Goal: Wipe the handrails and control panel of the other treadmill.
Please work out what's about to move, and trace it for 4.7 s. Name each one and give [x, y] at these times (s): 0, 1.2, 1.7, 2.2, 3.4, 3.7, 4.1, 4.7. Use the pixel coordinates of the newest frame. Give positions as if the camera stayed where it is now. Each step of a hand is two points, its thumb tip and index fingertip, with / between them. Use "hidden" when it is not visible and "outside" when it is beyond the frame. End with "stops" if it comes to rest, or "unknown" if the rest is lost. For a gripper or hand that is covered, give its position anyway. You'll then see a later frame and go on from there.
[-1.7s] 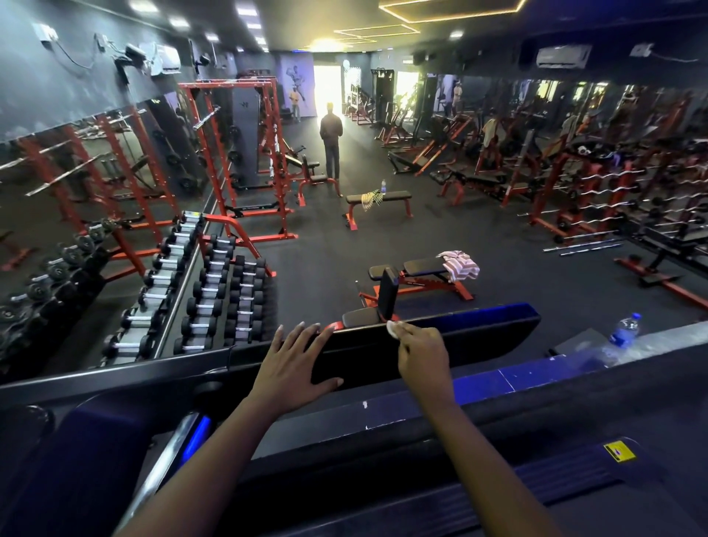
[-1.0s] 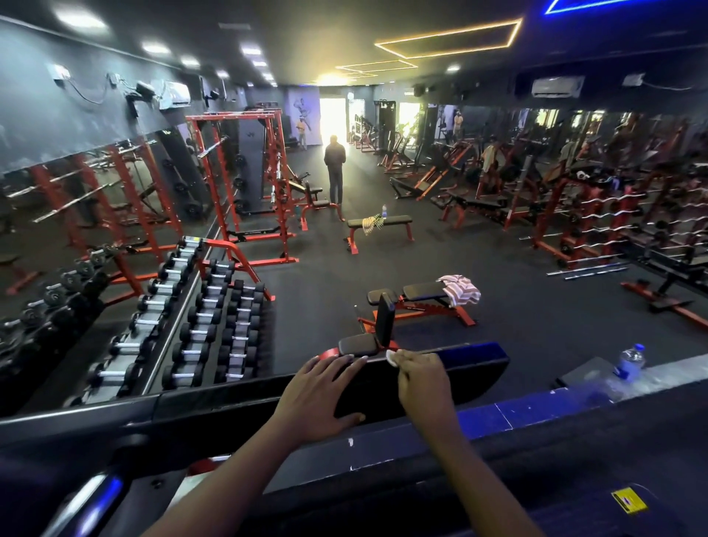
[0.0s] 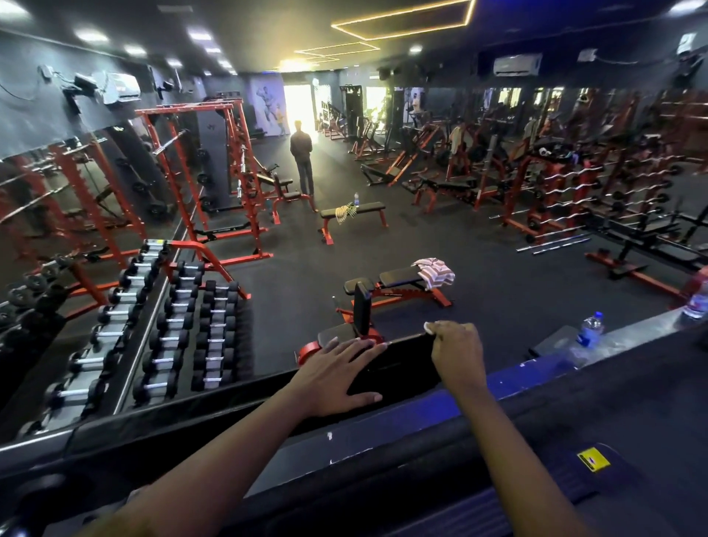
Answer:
small white wipe: [429, 328] [452, 329] [448, 357] [443, 387] [379, 406] [448, 369] [384, 396] [381, 374]
right hand: [443, 336]/[432, 329] [459, 342]/[452, 326] [443, 375]/[442, 362] [446, 394]/[454, 380] [382, 418]/[395, 400] [434, 386]/[449, 368] [392, 411]/[406, 389] [379, 397]/[382, 371]

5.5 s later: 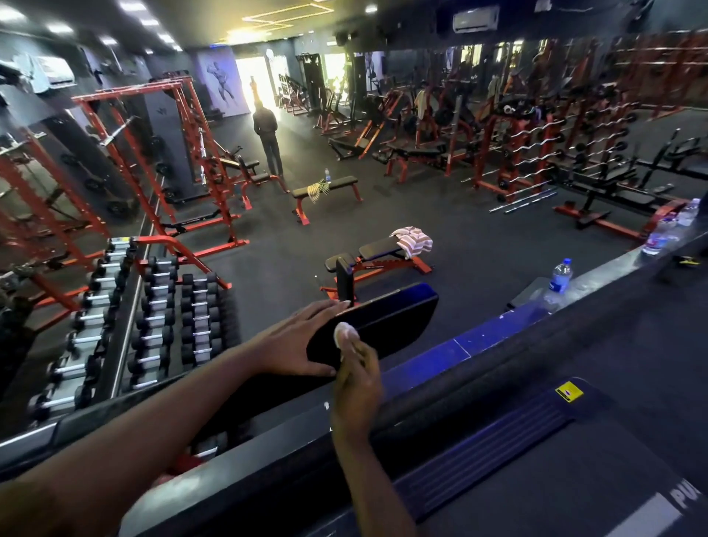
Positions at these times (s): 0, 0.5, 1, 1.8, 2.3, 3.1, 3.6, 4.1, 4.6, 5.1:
small white wipe: [344, 333] [417, 327] [353, 374] [331, 386] [380, 335] [356, 313] [254, 366] [323, 385] [371, 369] [301, 402]
left hand: [335, 377]/[347, 302] [300, 396]/[308, 326] [299, 396]/[307, 327] [298, 393]/[307, 326] [289, 395]/[300, 327] [235, 421]/[241, 351] stops
right hand: [337, 357]/[336, 330] [415, 343]/[421, 323] [363, 383]/[366, 365] [324, 399]/[329, 384] [372, 350]/[382, 328] [367, 326]/[358, 302] [287, 368]/[273, 350] [323, 398]/[325, 381] [367, 381]/[375, 367] [296, 410]/[304, 396]

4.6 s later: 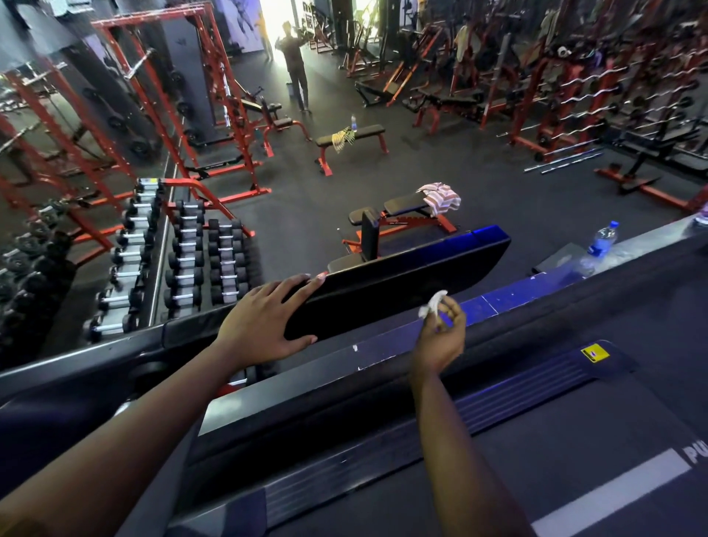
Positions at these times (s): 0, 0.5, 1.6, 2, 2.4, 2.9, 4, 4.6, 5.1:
small white wipe: [434, 303] [365, 328] [398, 278] [330, 283] [314, 282] [235, 306] [128, 348] [225, 344] [240, 363]
left hand: [316, 335]/[319, 272] [314, 335]/[320, 272] [269, 351]/[269, 289] [260, 366]/[258, 298] [257, 369]/[257, 301] [205, 388]/[197, 320] [182, 427]/[169, 358] [151, 460]/[133, 387] [153, 508]/[129, 428]
right hand: [429, 314]/[438, 301] [360, 334]/[369, 323] [396, 293]/[396, 268] [327, 315]/[321, 290] [333, 297]/[323, 283] [251, 310]/[237, 299] [167, 331]/[138, 344] [230, 349]/[242, 345] [277, 362]/[282, 357]

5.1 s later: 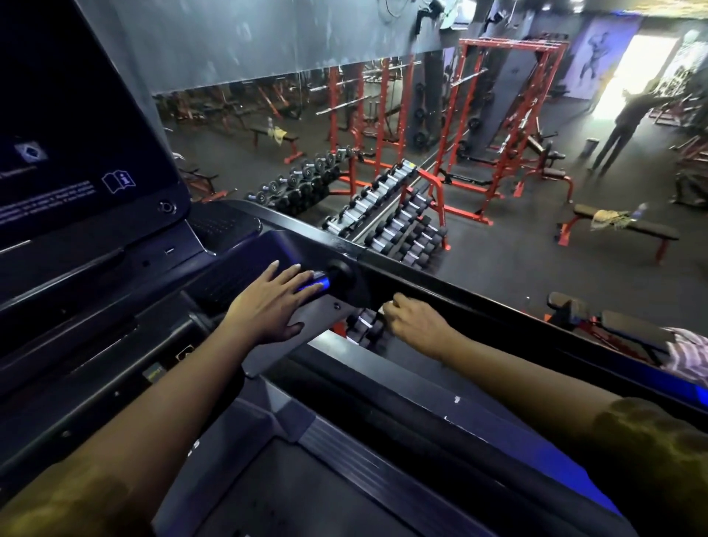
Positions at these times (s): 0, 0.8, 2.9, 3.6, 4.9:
small white wipe: [384, 309] [418, 317] [442, 353] [470, 339] [632, 393]
left hand: [291, 335]/[312, 287] [308, 323]/[326, 274] [425, 320]/[474, 294] [422, 322]/[475, 295] [498, 329]/[530, 300]
right hand: [405, 330]/[411, 330] [428, 323]/[432, 327] [429, 346]/[442, 343] [465, 346]/[479, 340] [606, 393]/[641, 386]

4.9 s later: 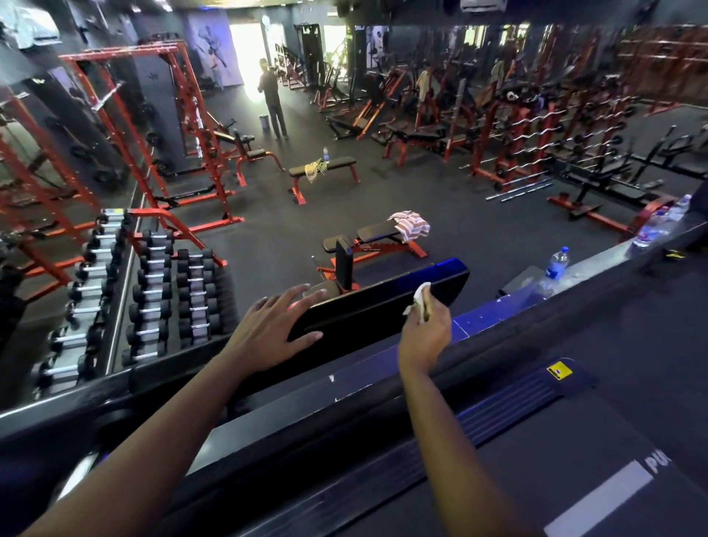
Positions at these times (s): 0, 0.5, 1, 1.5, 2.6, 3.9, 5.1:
small white wipe: [419, 298] [414, 270] [328, 297] [415, 270] [464, 270] [460, 321] outside
left hand: [322, 334]/[323, 287] [327, 330]/[332, 285] [328, 333]/[328, 287] [327, 330]/[331, 286] [438, 306]/[436, 272] [439, 307]/[436, 273] outside
right hand: [409, 310]/[419, 290] [422, 288]/[420, 269] [331, 329]/[327, 300] [431, 286]/[418, 264] [467, 288]/[465, 266] [470, 327]/[461, 315] outside

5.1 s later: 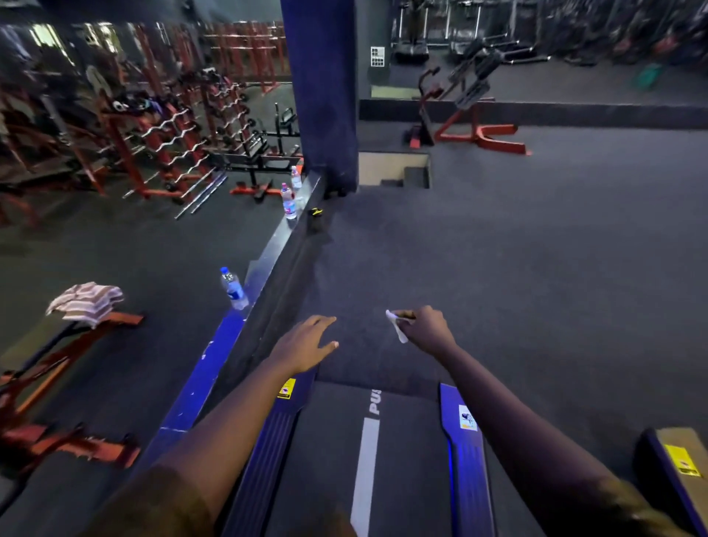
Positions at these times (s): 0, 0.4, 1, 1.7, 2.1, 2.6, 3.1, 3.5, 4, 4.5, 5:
small white wipe: [396, 326] [372, 248] [340, 223] [297, 236] [228, 261] [168, 305] [119, 370] outside outside outside outside
left hand: [338, 339]/[335, 312] [337, 267]/[331, 255] [323, 236]/[312, 233] [280, 260]/[268, 262] [227, 293]/[212, 302] [198, 333]/[186, 351] [176, 393]/[174, 417] outside outside outside outside
right hand: [394, 314]/[394, 312] [374, 243]/[369, 242] [336, 218]/[334, 220] [292, 235]/[293, 240] [225, 257]/[221, 264] [167, 301]/[163, 311] [110, 369]/[115, 379] outside outside outside outside

